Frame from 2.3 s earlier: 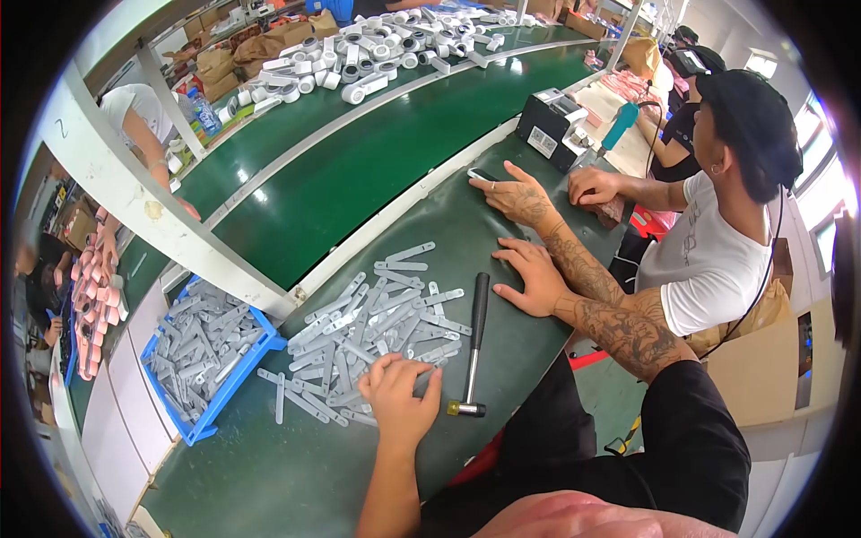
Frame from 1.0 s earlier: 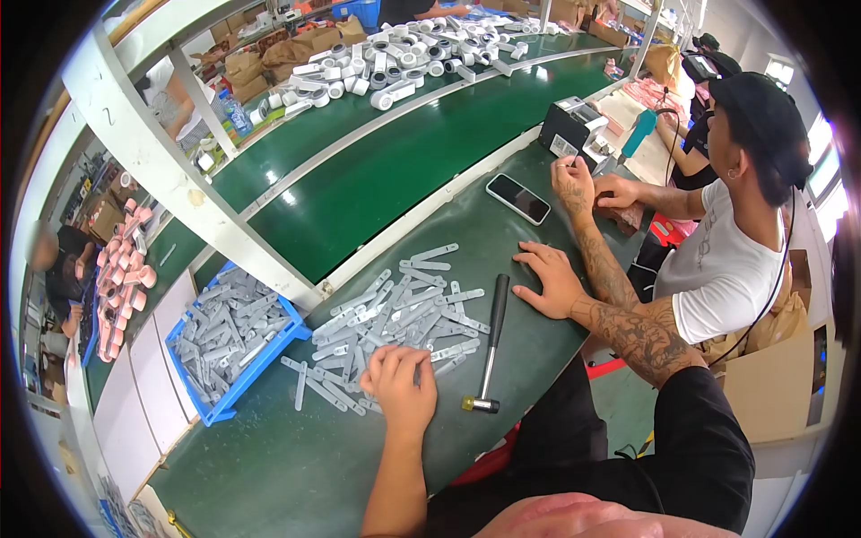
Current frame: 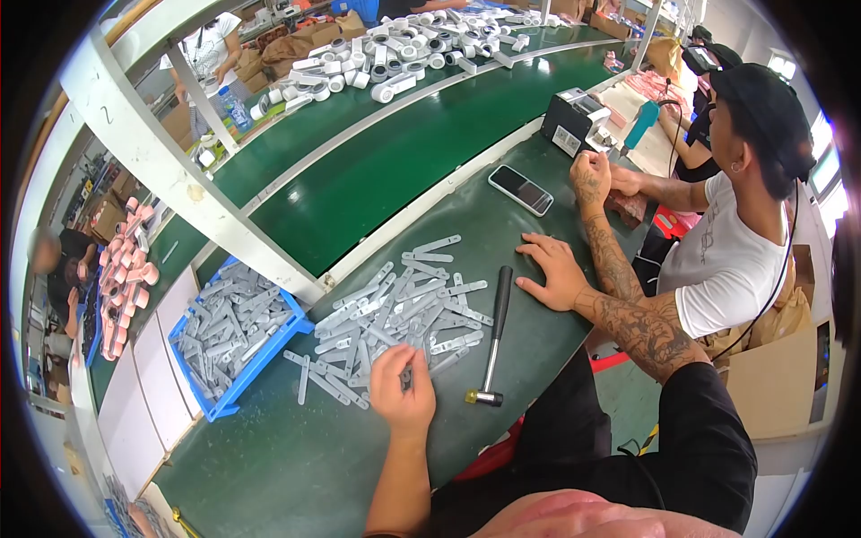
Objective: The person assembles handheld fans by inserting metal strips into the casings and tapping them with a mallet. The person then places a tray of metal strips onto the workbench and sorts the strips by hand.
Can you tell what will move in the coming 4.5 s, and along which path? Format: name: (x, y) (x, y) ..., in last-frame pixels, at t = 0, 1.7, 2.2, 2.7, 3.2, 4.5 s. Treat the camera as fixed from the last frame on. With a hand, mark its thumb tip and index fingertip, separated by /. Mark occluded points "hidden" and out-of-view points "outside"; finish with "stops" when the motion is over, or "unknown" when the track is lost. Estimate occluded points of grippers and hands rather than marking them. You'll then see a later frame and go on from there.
gray metal strip: (406, 375) (407, 372) (400, 365) (394, 366) (389, 366) (425, 373)
left hand: (419, 353)/(410, 352) (416, 353)/(408, 345) (412, 350)/(399, 335) (406, 352)/(388, 340) (398, 352)/(381, 340) (412, 354)/(432, 353)

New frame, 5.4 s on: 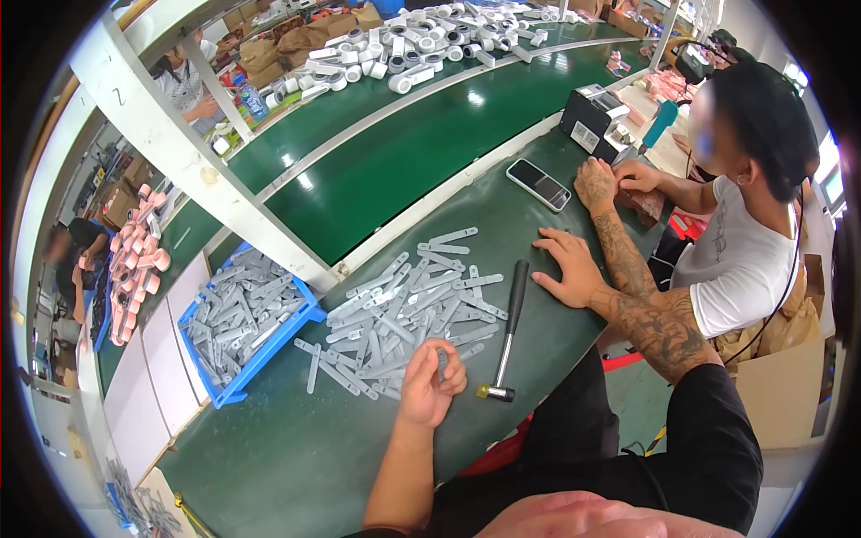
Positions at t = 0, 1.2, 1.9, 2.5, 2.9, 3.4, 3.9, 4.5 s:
gray metal strip: (441, 366) (446, 357) (443, 358) (447, 365) (513, 395) (541, 348) (571, 350) (579, 364)
left hand: (427, 352)/(448, 352) (434, 355)/(443, 343) (427, 354)/(445, 346) (425, 355)/(447, 351) (503, 389)/(525, 391) (554, 352)/(559, 348) (565, 332)/(588, 338) (582, 351)/(592, 348)

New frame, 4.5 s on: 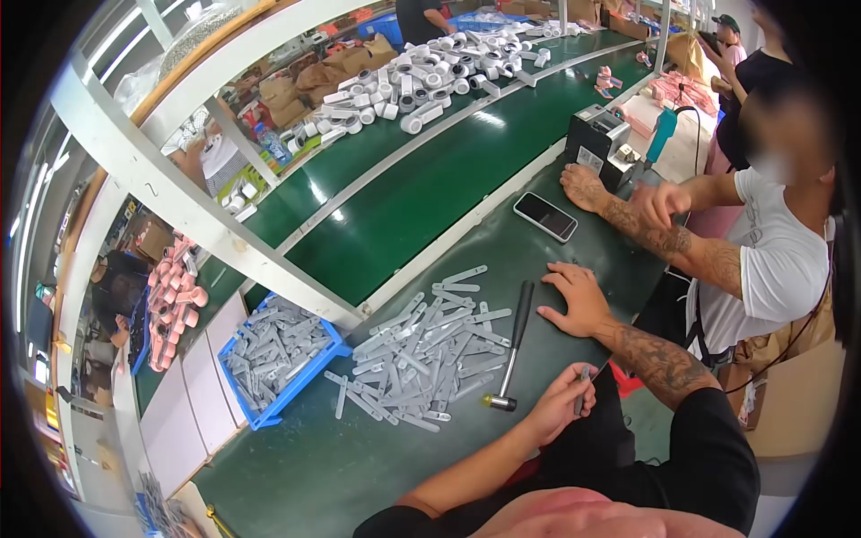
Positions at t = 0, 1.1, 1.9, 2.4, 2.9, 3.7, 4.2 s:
gray metal strip: (581, 391) (581, 385) (584, 383) (525, 370) (332, 448) (306, 504) (360, 498)
left hand: (584, 378)/(594, 375) (580, 371)/(590, 366) (580, 373)/(595, 375) (521, 358)/(546, 380) (331, 495)/(338, 506) outside (348, 502)/outside

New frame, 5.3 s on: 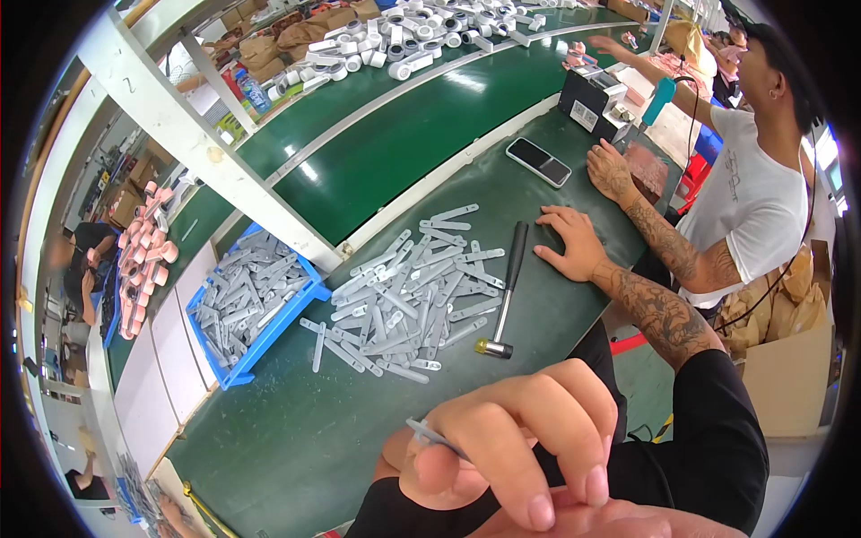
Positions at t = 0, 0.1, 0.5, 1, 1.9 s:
gray metal strip: (439, 438) (439, 434) (461, 419) hidden hidden
left hand: (407, 464)/outside (409, 460)/outside (420, 428)/(537, 509) outside unknown
right hand: (541, 250)/(543, 223) (541, 250)/(543, 223) (540, 250)/(543, 222) (508, 316)/(506, 301) (490, 481)/(476, 484)

